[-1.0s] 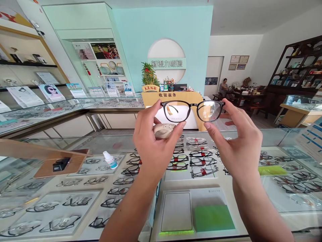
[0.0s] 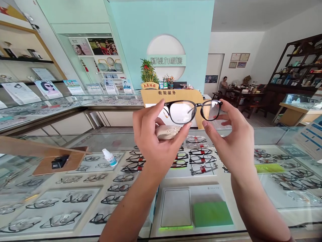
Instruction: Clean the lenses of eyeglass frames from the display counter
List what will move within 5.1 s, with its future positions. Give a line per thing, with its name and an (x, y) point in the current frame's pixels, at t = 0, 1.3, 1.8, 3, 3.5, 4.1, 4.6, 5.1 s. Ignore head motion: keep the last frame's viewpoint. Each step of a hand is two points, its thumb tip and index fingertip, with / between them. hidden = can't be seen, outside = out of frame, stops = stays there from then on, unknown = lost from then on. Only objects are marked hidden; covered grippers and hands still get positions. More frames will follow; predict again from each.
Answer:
black-framed eyeglasses: (196, 110) (191, 107) (185, 107) (191, 110) (188, 113) (198, 117) (209, 110) (214, 128)
beige cleaning cloth: (167, 132) (165, 122) (162, 122) (165, 125) (167, 129) (181, 152) (178, 146) (173, 136)
left hand: (184, 123)/(166, 103) (182, 117)/(163, 98) (179, 114)/(156, 96) (189, 122)/(162, 99) (186, 119)/(161, 106) (188, 115)/(189, 124) (184, 106)/(184, 121) (190, 140)/(178, 140)
right hand: (206, 123)/(216, 101) (203, 122)/(219, 97) (207, 120)/(214, 98) (222, 107)/(216, 105) (220, 108)/(213, 112) (194, 129)/(192, 127) (207, 121)/(206, 119) (215, 133)/(215, 133)

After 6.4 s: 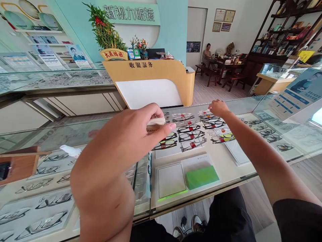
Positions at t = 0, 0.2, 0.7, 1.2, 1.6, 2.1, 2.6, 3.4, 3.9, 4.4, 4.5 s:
clear-framed eyeglasses: hidden hidden (197, 99) (184, 88) (173, 90) (170, 93) (174, 97) (174, 89) (178, 92) (208, 100) (202, 109)
beige cleaning cloth: (156, 123) (156, 125) (161, 125) (142, 114) (151, 102) (149, 99) (131, 92) (157, 104) (157, 105) (166, 150) (168, 162)
left hand: (176, 126)/(163, 127) (174, 126)/(161, 127) (175, 129)/(163, 129) (167, 106)/(156, 112) (176, 97)/(171, 97) (167, 96)/(165, 97) (139, 85)/(140, 81) (175, 98)/(175, 100) (170, 99)/(171, 100) (176, 122)/(171, 125) (179, 133)/(173, 137)
right hand: (211, 109)/(209, 110) (210, 111)/(207, 110) (203, 99)/(201, 99) (195, 92)/(183, 90) (194, 106)/(170, 99) (186, 104)/(168, 103) (188, 98)/(181, 107) (181, 94)/(184, 98) (180, 98)/(182, 100) (208, 109)/(206, 109) (207, 112)/(204, 112)

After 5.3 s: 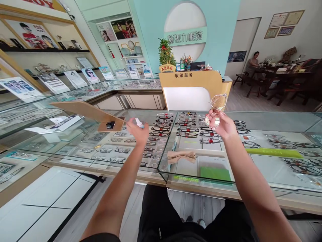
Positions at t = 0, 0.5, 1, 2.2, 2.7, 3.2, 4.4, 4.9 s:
clear-framed eyeglasses: (216, 111) (217, 110) (211, 110) (200, 114) (203, 112) stops
beige cleaning cloth: (181, 157) (181, 157) (181, 157) (181, 157) (181, 157) (181, 157) (183, 157) (184, 148)
small white spray bottle with blue label: (139, 124) (137, 121) (181, 115) (186, 121) (165, 109) (138, 122) stops
left hand: (147, 124)/(137, 119) (146, 125)/(142, 123) (176, 104)/(183, 116) (191, 120)/(188, 125) (170, 108)/(169, 112) (148, 114)/(145, 116) (192, 158)/(191, 155) (190, 137)/(189, 140)
right hand: (219, 112)/(217, 112) (221, 109)/(218, 111) (208, 112)/(209, 114) (201, 114)/(202, 116) (205, 113)/(204, 114) stops

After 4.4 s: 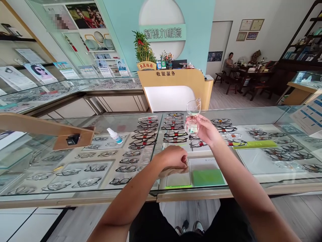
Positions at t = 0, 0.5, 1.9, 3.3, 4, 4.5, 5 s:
clear-framed eyeglasses: (193, 116) (192, 117) (183, 124) (186, 119) (184, 122) (185, 123) (183, 122)
beige cleaning cloth: (174, 169) (174, 158) (177, 137) (183, 138) (180, 136) (184, 138) (181, 137)
left hand: (184, 168)/(183, 165) (180, 145)/(180, 147) (181, 127)/(180, 127) (188, 133)/(182, 127) (188, 132)/(187, 132) (185, 135)/(190, 135) (186, 130)/(186, 128)
right hand: (196, 118)/(194, 119) (196, 118)/(194, 119) (185, 125)/(185, 126) (188, 122)/(188, 125) (185, 126)/(186, 130) (188, 123)/(187, 127) (185, 124)/(185, 130)

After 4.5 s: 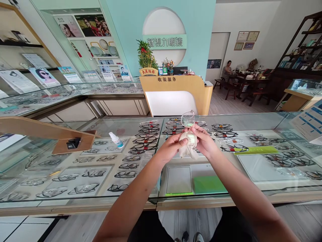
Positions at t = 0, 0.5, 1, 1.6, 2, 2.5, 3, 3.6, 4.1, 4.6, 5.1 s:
clear-framed eyeglasses: (189, 128) (186, 127) (189, 126) (184, 131) (183, 130) (182, 132) (181, 134) (182, 138) (181, 138) (182, 137) (181, 140)
beige cleaning cloth: (187, 143) (184, 141) (186, 143) (176, 137) (174, 139) (173, 138) (174, 136) (177, 136) (174, 143) (178, 139) (177, 143)
left hand: (189, 140)/(193, 140) (189, 135)/(189, 133) (185, 134)/(188, 131) (169, 124)/(176, 124) (171, 125)/(171, 130) (169, 124)/(171, 129) (170, 125)/(172, 127) (183, 135)/(181, 130) (176, 127)/(176, 133) (179, 131)/(180, 126) (175, 127)/(177, 132)
right hand: (191, 128)/(190, 131) (188, 129)/(188, 135) (193, 125)/(192, 129) (186, 131)/(188, 136) (186, 131)/(188, 136) (184, 134)/(186, 138) (181, 136)/(184, 139) (183, 135)/(181, 138) (180, 138)/(178, 141) (183, 135)/(183, 139) (180, 139)/(177, 142)

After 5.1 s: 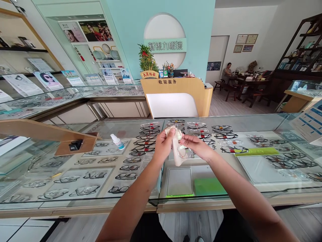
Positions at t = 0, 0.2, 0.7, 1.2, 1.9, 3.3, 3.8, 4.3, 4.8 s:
clear-framed eyeglasses: (181, 141) (183, 139) (180, 143) (181, 143) (181, 142) (186, 133) (189, 130) (198, 117) (185, 88)
beige cleaning cloth: (177, 145) (179, 141) (175, 145) (174, 140) (176, 138) (171, 138) (166, 146) (179, 124) (154, 108)
left hand: (175, 129)/(177, 134) (178, 133)/(181, 130) (173, 129)/(176, 135) (183, 136)/(179, 132) (182, 139)/(180, 130) (163, 123)/(171, 125) (170, 127)/(172, 129) (197, 127)/(192, 96) (179, 101)/(146, 74)
right hand: (180, 141)/(177, 143) (184, 137)/(182, 141) (178, 141)/(175, 145) (181, 138)/(178, 143) (183, 137)/(181, 143) (190, 129)/(189, 137) (195, 129)/(193, 136) (209, 114)/(211, 125) (206, 106)/(225, 75)

